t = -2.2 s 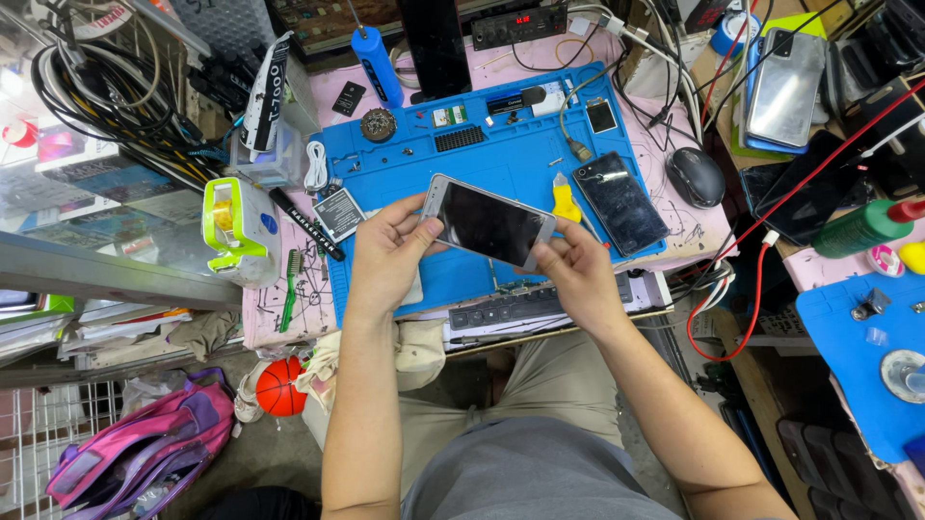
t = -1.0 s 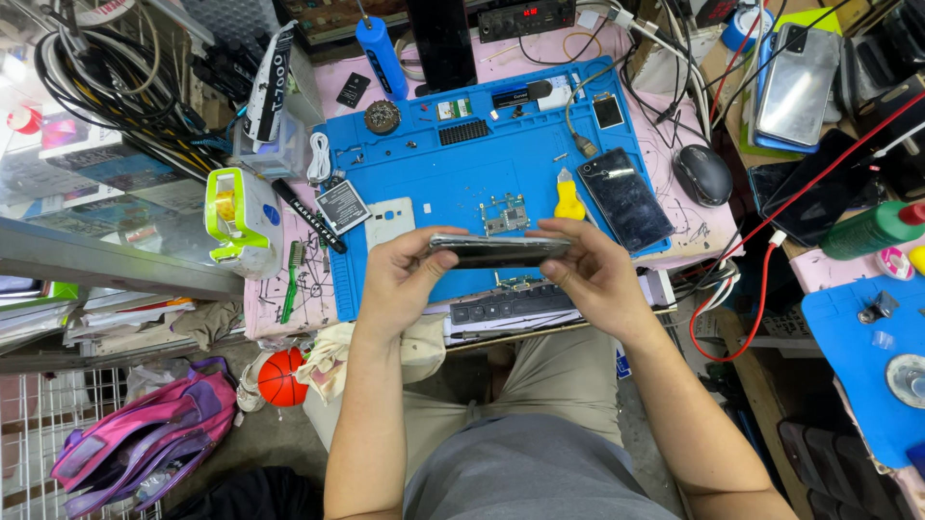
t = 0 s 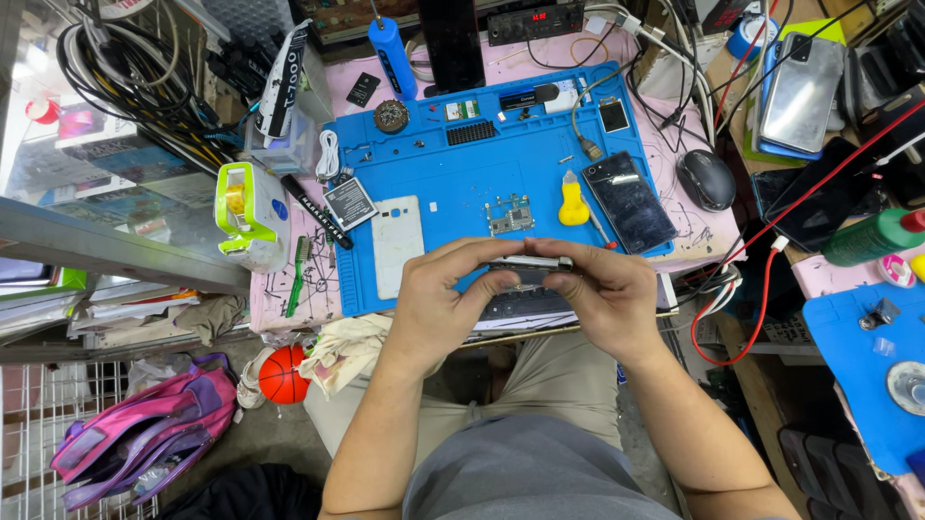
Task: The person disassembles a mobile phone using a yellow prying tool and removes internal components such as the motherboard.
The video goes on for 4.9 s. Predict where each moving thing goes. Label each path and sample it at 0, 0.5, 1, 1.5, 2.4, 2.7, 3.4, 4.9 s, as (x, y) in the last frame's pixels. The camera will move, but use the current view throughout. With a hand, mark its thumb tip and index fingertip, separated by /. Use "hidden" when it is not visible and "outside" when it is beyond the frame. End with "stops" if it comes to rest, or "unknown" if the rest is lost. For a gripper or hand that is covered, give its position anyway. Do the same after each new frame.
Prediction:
silver smartphone body: (517, 264) (529, 268) (538, 274) (535, 271) (543, 285) (517, 284) (400, 239) (446, 271)
silver phone back cover: (397, 246) (397, 246) (397, 246) (397, 246) (397, 246) (397, 246) hidden (487, 256)
left hand: (512, 277)/(513, 245) (518, 278)/(520, 253) (524, 280)/(525, 257) (520, 273)/(521, 257) (530, 287)/(534, 275) (525, 289)/(511, 256) (429, 251)/(358, 222) (403, 258)/(435, 240)
right hand: (547, 275)/(540, 243) (545, 276)/(539, 250) (551, 283)/(546, 254) (553, 266)/(554, 257) (547, 287)/(568, 281) (549, 243)/(556, 238) (539, 273)/(538, 244) (475, 288)/(472, 260)

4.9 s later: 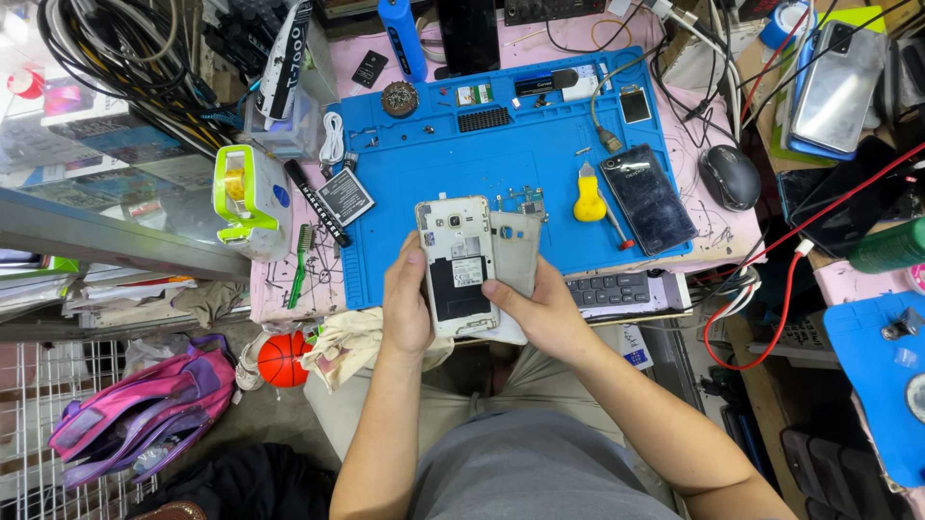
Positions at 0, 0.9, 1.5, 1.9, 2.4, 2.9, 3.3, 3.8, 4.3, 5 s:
silver smartphone body: (458, 266) (481, 295) (502, 302) (507, 304) (504, 301) (505, 311) (496, 302) (507, 291) (457, 284) (443, 300)
silver phone back cover: (515, 260) (533, 289) (541, 304) (541, 309) (544, 285) (554, 258) (545, 258) (515, 294) (485, 324) (473, 337)
left hand: (414, 251)/(448, 232) (440, 255)/(462, 253) (483, 279)/(496, 276) (480, 281)/(490, 286) (487, 266)/(498, 263) (490, 283)/(495, 244) (483, 283)/(471, 253) (490, 288)/(482, 251) (412, 245)/(415, 239) (398, 265)/(397, 252)
right hand: (488, 284)/(486, 254) (509, 317)/(506, 286) (504, 311)/(505, 290) (505, 313)/(510, 295) (514, 300)/(515, 279) (530, 286)/(523, 262) (528, 276)/(524, 245) (506, 331)/(501, 246) (488, 320)/(478, 293) (480, 320)/(475, 303)

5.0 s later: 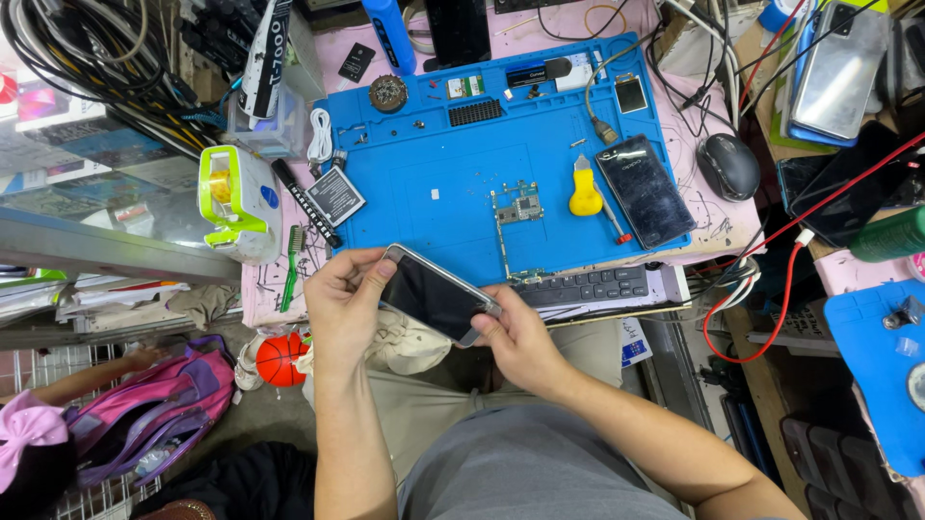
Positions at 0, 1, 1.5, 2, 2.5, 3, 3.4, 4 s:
silver smartphone body: (437, 296) (388, 223) (390, 224) (389, 219) (384, 226) (384, 226) (374, 208) (353, 203)
silver phone back cover: (468, 334) (387, 220) (390, 222) (388, 216) (384, 224) (384, 224) (374, 203) (351, 204)
phone battery: (334, 196) (334, 196) (334, 196) (334, 196) (316, 186) (325, 225) (299, 231) (299, 231)
black marker with white lettering: (306, 202) (306, 202) (306, 202) (306, 202) (254, 183) (268, 195) (267, 214) (267, 214)
left hand: (389, 262)/(387, 249) (386, 227)/(352, 188) (389, 234)/(364, 192) (417, 229)/(397, 192) (345, 187)/(297, 186) (307, 237)/(302, 220) (404, 210)/(361, 181) (571, 241)/(569, 187)
right hand: (475, 316)/(469, 298) (520, 282)/(513, 262) (645, 228)/(645, 209) (624, 224)/(656, 186) (626, 217)/(656, 188) (629, 215)/(662, 190) stops

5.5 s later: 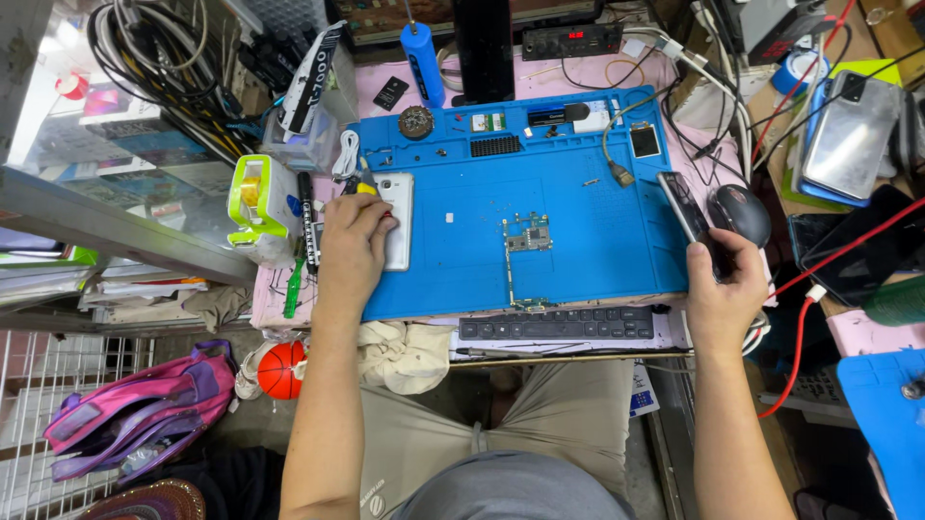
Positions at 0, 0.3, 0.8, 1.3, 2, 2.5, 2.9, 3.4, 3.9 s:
black smartphone: (691, 220) (680, 228) (677, 231) stops
yellow prying tool: (366, 186) (419, 227) (415, 249) stops
small red-capped screwdriver: (361, 169) (421, 216) (438, 212) (456, 220) stops
phone motherboard: (528, 235) (528, 235) (528, 235) (545, 226) (549, 229) (549, 227) (554, 228) (585, 160) (566, 150)
left hand: (392, 220)/(388, 207) (440, 269)/(439, 250) (472, 254)/(468, 222) (544, 239)/(524, 184) (536, 220)/(517, 171) (529, 230)/(511, 183) (524, 255)/(508, 249) (536, 131)/(537, 130) (606, 182)/(604, 183)
right hand: (699, 246)/(714, 234) (678, 253)/(707, 244) (668, 258)/(701, 244) (664, 260)/(696, 243) stops

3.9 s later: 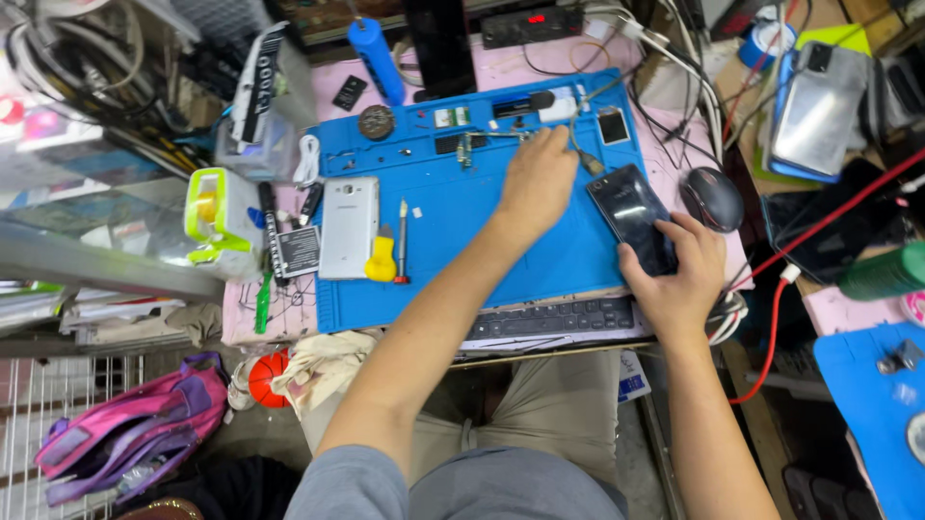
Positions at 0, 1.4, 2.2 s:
black smartphone: (633, 218) (640, 223) (504, 235)
yellow prying tool: (380, 257) (375, 250) (375, 233)
small red-capped screwdriver: (402, 241) (370, 241) (376, 220)
phone motherboard: (517, 139) (524, 158) (524, 158)
left hand: (567, 168)/(565, 169) (424, 277)/(422, 270) (410, 257)/(395, 229)
right hand: (624, 248)/(658, 224) (641, 248)/(666, 232) (520, 265)/(524, 225)

